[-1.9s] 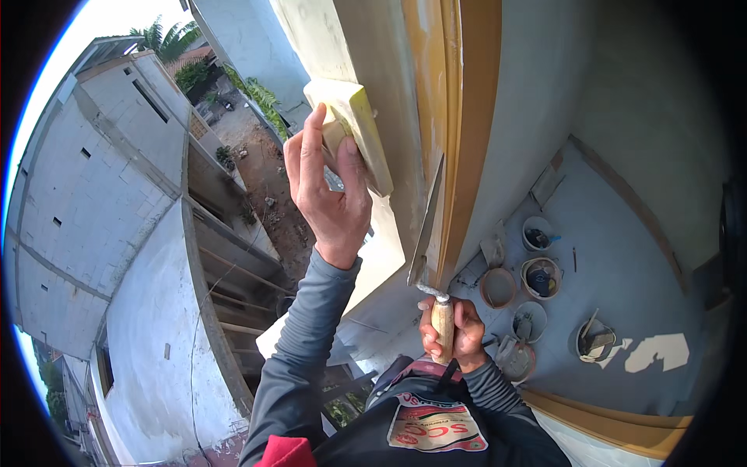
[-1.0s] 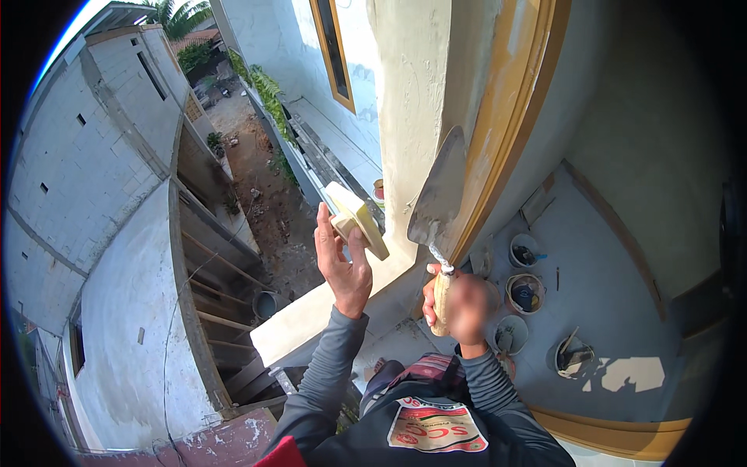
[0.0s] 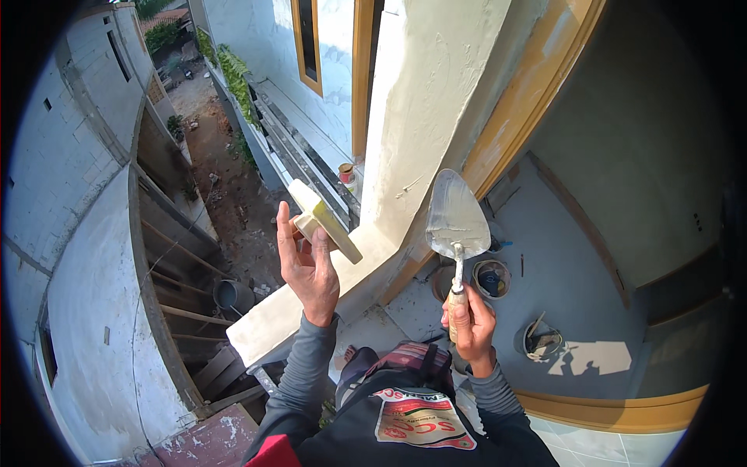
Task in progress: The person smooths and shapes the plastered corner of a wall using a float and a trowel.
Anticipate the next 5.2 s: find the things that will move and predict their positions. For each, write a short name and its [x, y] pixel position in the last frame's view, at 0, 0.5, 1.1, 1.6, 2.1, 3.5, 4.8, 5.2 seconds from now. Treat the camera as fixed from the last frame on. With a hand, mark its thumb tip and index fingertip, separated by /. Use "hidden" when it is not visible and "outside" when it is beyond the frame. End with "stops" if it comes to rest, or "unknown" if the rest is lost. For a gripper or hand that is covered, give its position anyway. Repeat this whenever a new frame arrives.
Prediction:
yellow plastering float: [323, 222] [352, 240] [349, 244] [403, 239] [399, 230] [374, 193] [392, 229] [381, 223]
steel trowel with wooden handle: [458, 239] [500, 204] [461, 247] [548, 183] [589, 187] [594, 62] [558, 106] [547, 204]
left hand: [323, 228]/[282, 203] [349, 250]/[320, 223] [346, 251]/[317, 226] [390, 237]/[365, 214] [386, 228]/[361, 210] [354, 194]/[331, 178] [377, 227]/[351, 209] [369, 224]/[350, 202]
right hand: [458, 305]/[456, 280] [512, 282]/[525, 259] [469, 311]/[489, 291] [548, 288]/[565, 253] [577, 297]/[594, 262] [656, 176]/[653, 177] [603, 230]/[613, 205] [557, 319]/[585, 269]

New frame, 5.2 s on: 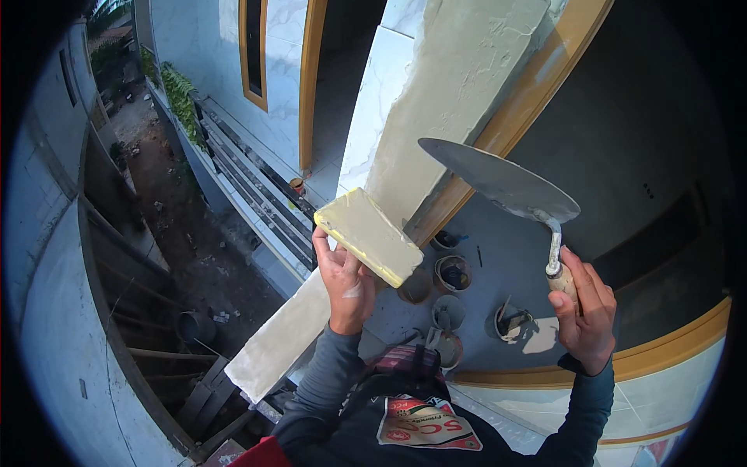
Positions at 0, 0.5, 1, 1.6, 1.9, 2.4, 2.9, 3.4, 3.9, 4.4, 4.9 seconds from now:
yellow plastering float: [368, 237] [416, 274] [374, 270] [360, 266] [365, 264] [373, 268] [376, 268] [377, 266] [372, 267] [363, 268] [365, 267]
steel trowel with wooden handle: [528, 202] [468, 246] [504, 152] [567, 121] [567, 104] [579, 86] [574, 87] [472, 218] [504, 173] [520, 178] [479, 206]
left hand: [358, 239]/[332, 220] [401, 266]/[372, 214] [368, 269]/[343, 223] [350, 266]/[327, 233] [351, 265]/[334, 232] [359, 265]/[340, 235] [364, 265]/[345, 237] [362, 267]/[342, 237] [360, 263]/[337, 241] [352, 264]/[330, 246] [355, 264]/[331, 245]
right hand: [552, 292]/[566, 249] [507, 291]/[526, 260] [531, 255]/[582, 184] [611, 226]/[611, 197] [615, 193]/[612, 173] [628, 176]/[617, 157] [618, 188]/[615, 161] [513, 278]/[513, 254] [539, 255]/[539, 233] [536, 270]/[540, 242] [515, 278]/[515, 250]

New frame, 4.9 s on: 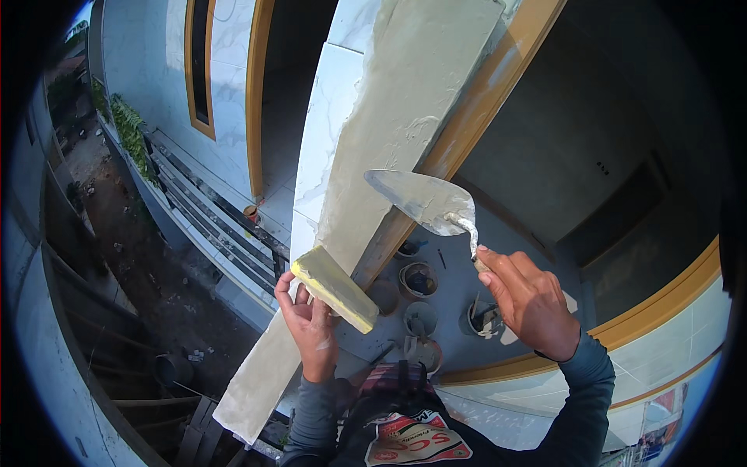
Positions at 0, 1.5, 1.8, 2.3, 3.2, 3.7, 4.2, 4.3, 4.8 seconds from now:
yellow plastering float: [334, 288] [273, 190] [262, 252] [380, 120] [287, 218] [321, 166] [262, 285] [262, 288] [375, 90]
steel trowel with wooden handle: [442, 212] [355, 236] [333, 221] [335, 279] [324, 259] [375, 216] [394, 154] [377, 186] [370, 252]
left hand: [324, 288]/[296, 271] [273, 198]/[235, 176] [261, 252]/[214, 244] [379, 133]/[339, 64] [286, 231]/[224, 211] [314, 184]/[289, 146] [263, 298]/[220, 287] [263, 299]/[218, 289] [364, 105]/[330, 30]
right hand: [489, 278]/[485, 251] [400, 300]/[391, 274] [375, 290]/[364, 262] [368, 329]/[363, 305] [358, 313]/[348, 290] [407, 295]/[401, 261] [416, 233]/[404, 201] [400, 258]/[393, 228] [395, 311]/[390, 286]

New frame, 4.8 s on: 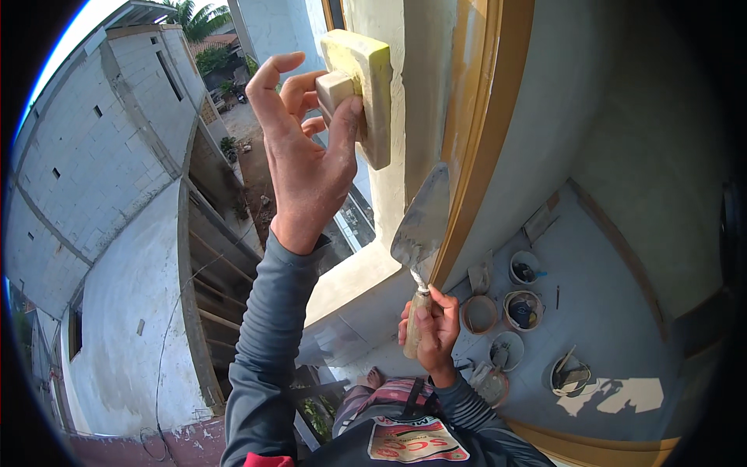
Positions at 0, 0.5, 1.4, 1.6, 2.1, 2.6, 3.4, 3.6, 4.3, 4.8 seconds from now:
yellow plastering float: [357, 93] [380, 228] [351, 276] [349, 276] [351, 278] [351, 277] [352, 278] [352, 279] [340, 272] [333, 272]
steel trowel with wooden handle: [419, 248] [461, 201] [532, 108] [508, 169] [511, 149] [448, 279] [483, 211] [448, 270] [439, 272] [437, 153]
left hand: [355, 106]/[297, 62] [379, 235]/[349, 212] [337, 278]/[315, 265] stops
right hand: [421, 311]/[429, 287] [461, 288]/[473, 262] [554, 270]/[576, 214] [512, 298]/[537, 254] [525, 287]/[546, 236] [456, 345]/[467, 317] [480, 314]/[491, 281] [453, 339]/[462, 313] [435, 338]/[446, 314] [441, 246]/[447, 210]

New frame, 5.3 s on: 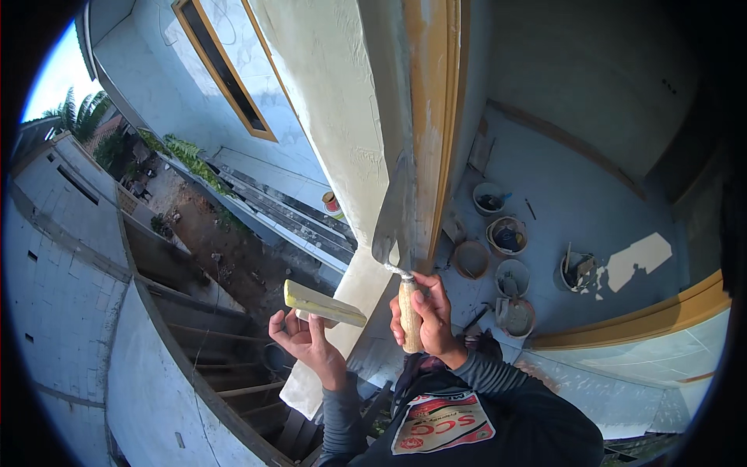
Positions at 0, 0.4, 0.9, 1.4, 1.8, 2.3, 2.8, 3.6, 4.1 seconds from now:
yellow plastering float: [323, 305] [326, 305] [328, 300] [323, 308] [328, 303] [328, 305] [324, 312] [332, 297] [355, 283]
steel trowel with wooden handle: [394, 242] [403, 278] [407, 186] [402, 137] [402, 189] [397, 133] [409, 255] [405, 258] [467, 212]
left hand: [314, 314]/[282, 310] [316, 312]/[285, 309] [318, 307]/[288, 305] [314, 317]/[284, 315] [318, 311]/[288, 309] [318, 313]/[288, 312] [316, 320]/[283, 319] [322, 305]/[289, 303] [350, 291]/[314, 288]
right hand: [418, 295]/[409, 277] [419, 322]/[415, 309] [448, 254]/[432, 227] [454, 204]/[432, 178] [433, 248]/[421, 227] [452, 210]/[432, 186] [428, 294]/[418, 282] [422, 297]/[415, 286] [494, 288]/[500, 261]

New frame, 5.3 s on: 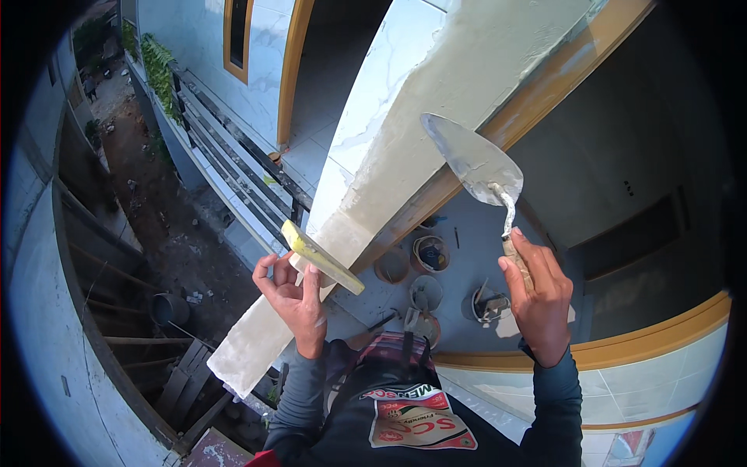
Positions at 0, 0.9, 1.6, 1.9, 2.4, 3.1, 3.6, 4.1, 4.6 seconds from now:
yellow plastering float: [320, 258] [319, 257] [317, 258] [316, 258] [316, 262] [316, 258] [339, 212] [361, 160] [264, 210]
steel trowel with wooden handle: [488, 181] [587, 125] [533, 163] [480, 217] [442, 242] [432, 230] [462, 233] [419, 245] [369, 247]
left hand: [313, 266]/[275, 254] [309, 264]/[274, 251] [308, 264]/[272, 253] [306, 266]/[269, 255] [303, 267]/[268, 257] [303, 263]/[268, 252] [336, 223]/[290, 204] [359, 172]/[328, 148] [261, 215]/[216, 205]
right hand: [507, 263]/[515, 235] [605, 225]/[608, 199] [552, 265]/[561, 238] [501, 294]/[511, 262] [468, 298]/[470, 272] [457, 289]/[462, 264] [463, 302]/[471, 279] [439, 307]/[440, 281] [397, 305]/[394, 279]

